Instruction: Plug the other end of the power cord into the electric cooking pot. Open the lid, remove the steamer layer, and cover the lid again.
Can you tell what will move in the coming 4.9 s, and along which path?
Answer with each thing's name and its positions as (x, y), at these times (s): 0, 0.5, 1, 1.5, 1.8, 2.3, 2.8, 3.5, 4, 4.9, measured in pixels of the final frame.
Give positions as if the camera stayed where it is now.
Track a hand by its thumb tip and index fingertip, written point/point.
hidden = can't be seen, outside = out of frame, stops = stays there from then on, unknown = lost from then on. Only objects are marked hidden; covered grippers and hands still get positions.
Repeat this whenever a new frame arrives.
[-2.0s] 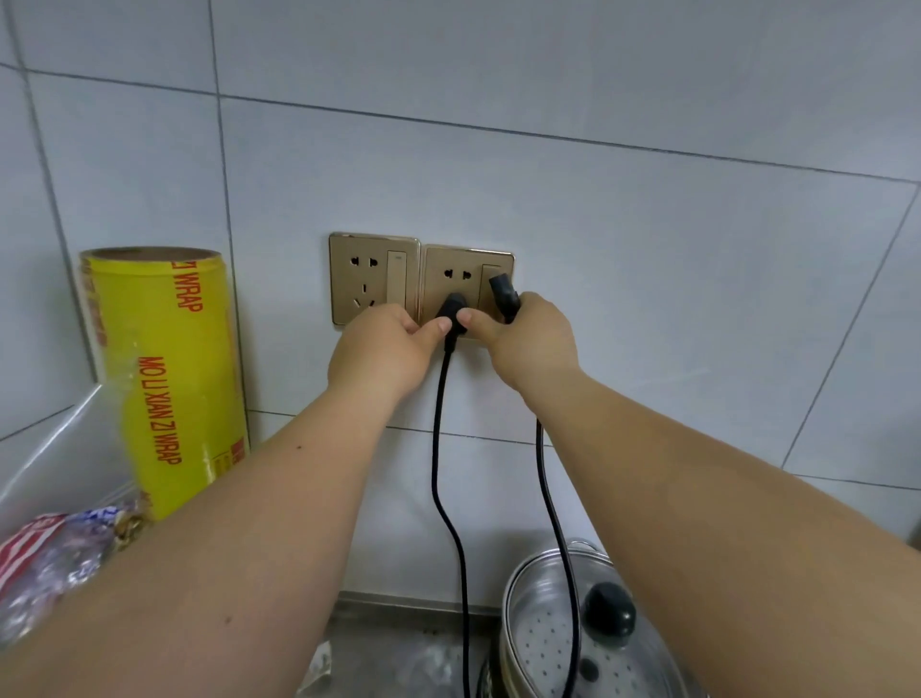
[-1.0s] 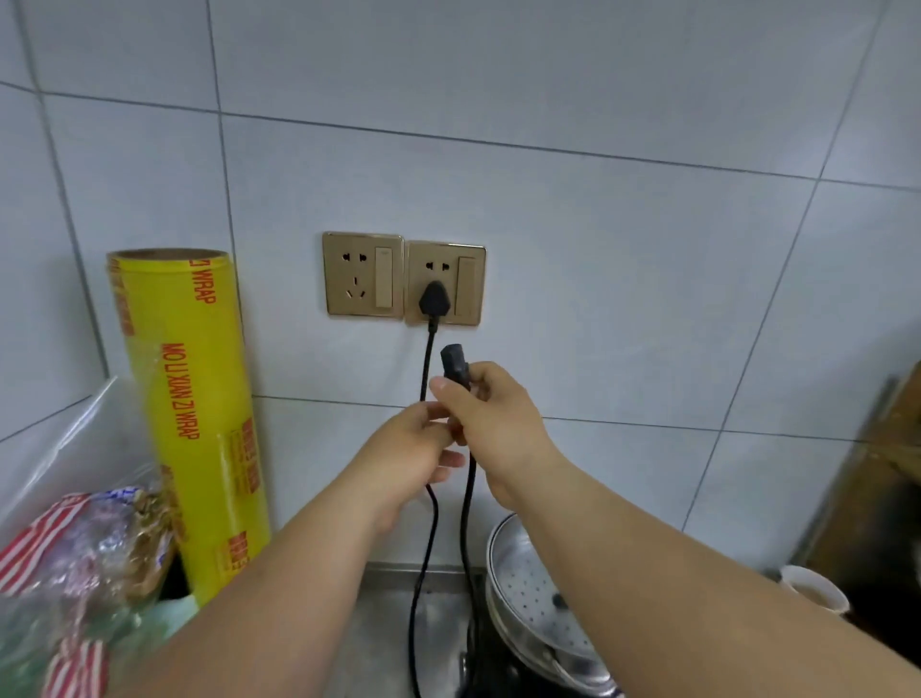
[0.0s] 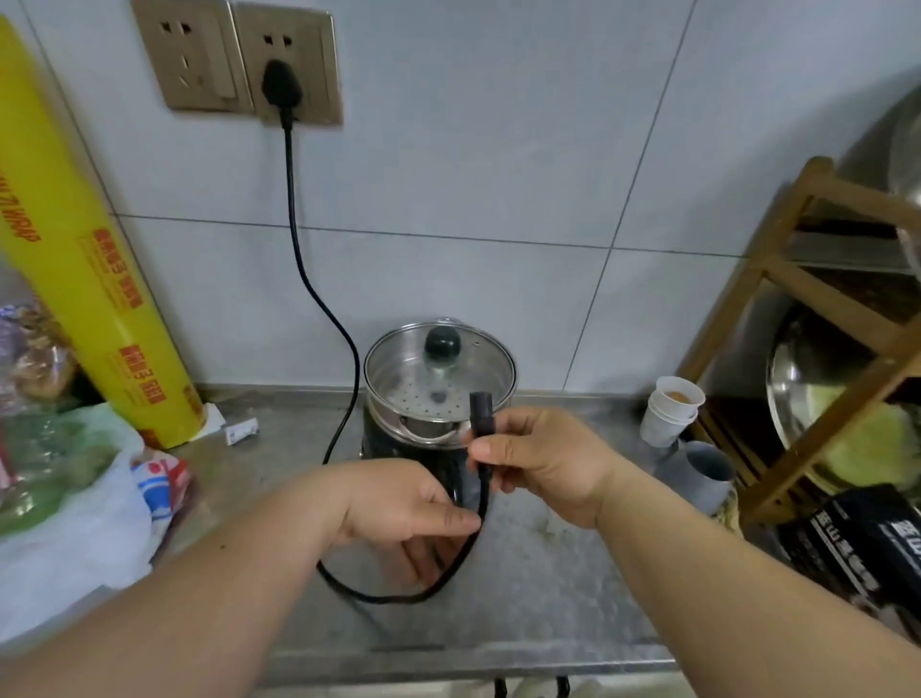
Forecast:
black power cord: (328, 458) (393, 547) (413, 594) (384, 600) (378, 595) (367, 572) (358, 558) (362, 598) stops
dark green electric cooking pot: (424, 458) (428, 450) (433, 463) (442, 471) (452, 473) (462, 477) (471, 477) (507, 445) stops
glass lid with green knob: (440, 367) (440, 367) (440, 367) (440, 367) (440, 367) (440, 367) (440, 367) (440, 367) (481, 377) (397, 361)
perforated steel steamer layer: (436, 410) (436, 410) (436, 410) (436, 410) (436, 410) (436, 410) (436, 410) (436, 410) (436, 410) (468, 400)
left hand: (479, 519)/(463, 559) (471, 490)/(394, 468) (415, 503)/(384, 457) (405, 495)/(386, 430) (406, 492)/(390, 425) (401, 500)/(393, 430) (403, 499)/(396, 431) (397, 459)/(395, 416) (498, 358)/(492, 323) (407, 339)/(417, 312)
right hand: (464, 456)/(464, 450) (538, 488)/(545, 492) (545, 524)/(559, 537) (528, 517)/(537, 531) (520, 509)/(529, 514) (510, 505)/(514, 505) (506, 507)/(518, 518) (546, 475)/(547, 445) (549, 404)/(550, 387) (520, 349)/(512, 353)

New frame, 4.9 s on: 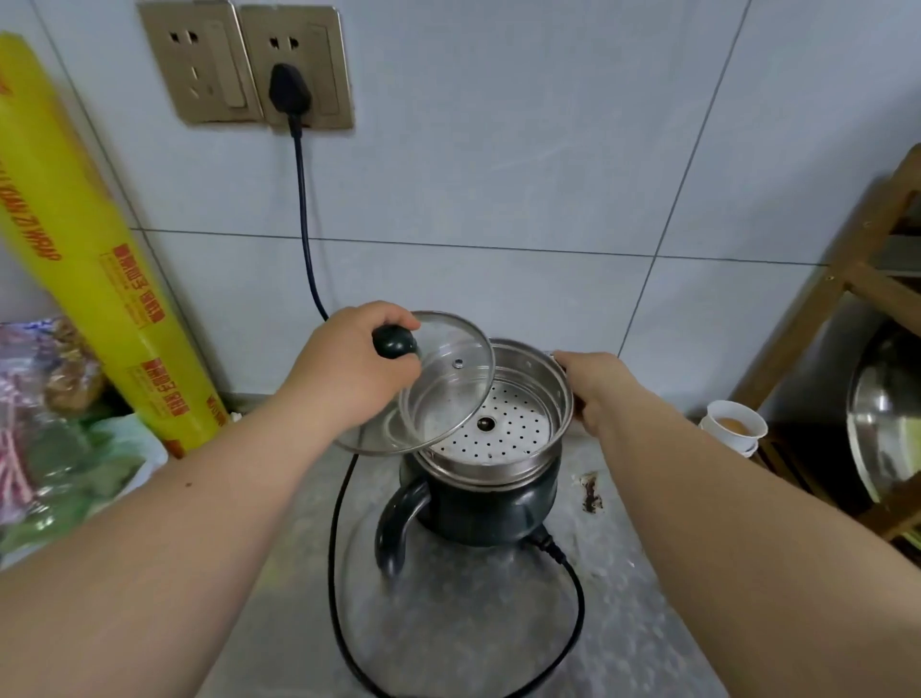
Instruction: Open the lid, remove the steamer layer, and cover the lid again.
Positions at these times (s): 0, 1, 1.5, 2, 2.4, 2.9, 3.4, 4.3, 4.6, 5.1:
black power cord: (332, 540) (332, 540) (332, 540) (332, 540) (332, 540) (332, 540) (332, 540) (332, 540) (332, 540) (558, 528)
dark green electric cooking pot: (482, 504) (482, 504) (482, 504) (482, 504) (482, 504) (482, 504) (482, 504) (488, 459) (482, 374) (436, 419)
glass lid with green knob: (410, 377) (736, 485) (717, 513) (681, 492) (507, 433) (502, 428) (494, 427) (440, 481) stops
perforated steel steamer layer: (489, 417) (750, 650) (766, 675) (751, 693) stops
left hand: (414, 358)/(423, 330) (725, 454)/(757, 426) (697, 478)/(722, 449) (656, 452)/(686, 425) (499, 400)/(503, 360) (503, 403)/(503, 369) (487, 408)/(492, 356) (424, 485)/(424, 470) (404, 410)/(409, 390) (349, 464)/(346, 444)
right hand: (547, 365)/(537, 371) (884, 670)/(864, 682) (891, 694)/outside (842, 568)/(832, 542) (640, 438)/(629, 425) (615, 447)/(603, 435) (569, 436)/(564, 425) (585, 501)/(581, 494) (569, 517)/(565, 517) (627, 462)/(626, 459)

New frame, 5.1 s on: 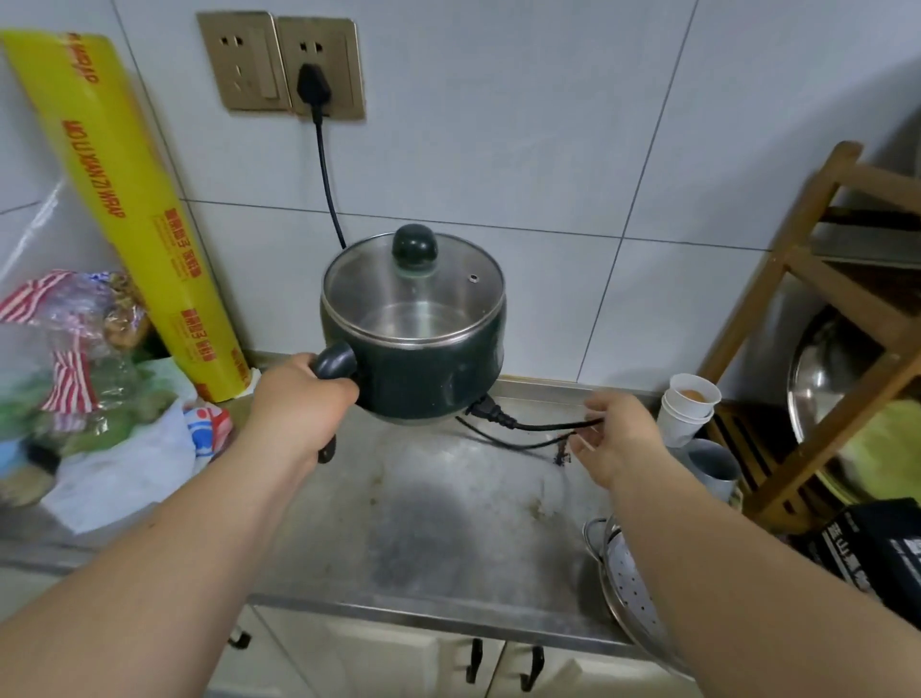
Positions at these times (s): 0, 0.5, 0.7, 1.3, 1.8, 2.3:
black power cord: (511, 446) (465, 375) (471, 378) (497, 391) stops
dark green electric cooking pot: (416, 353) (382, 441) (392, 452) (417, 453) (409, 453) (434, 446)
left hand: (345, 384)/(343, 367) (337, 480)/(331, 476) (352, 492)/(349, 488) (353, 469)/(362, 477) (383, 355)/(388, 360) (398, 396)/(374, 389)
right hand: (580, 408)/(580, 406) (565, 416)/(566, 419) (565, 421)/(568, 420) (520, 416)/(523, 411) (410, 495)/(471, 423) (521, 440)/(502, 411)

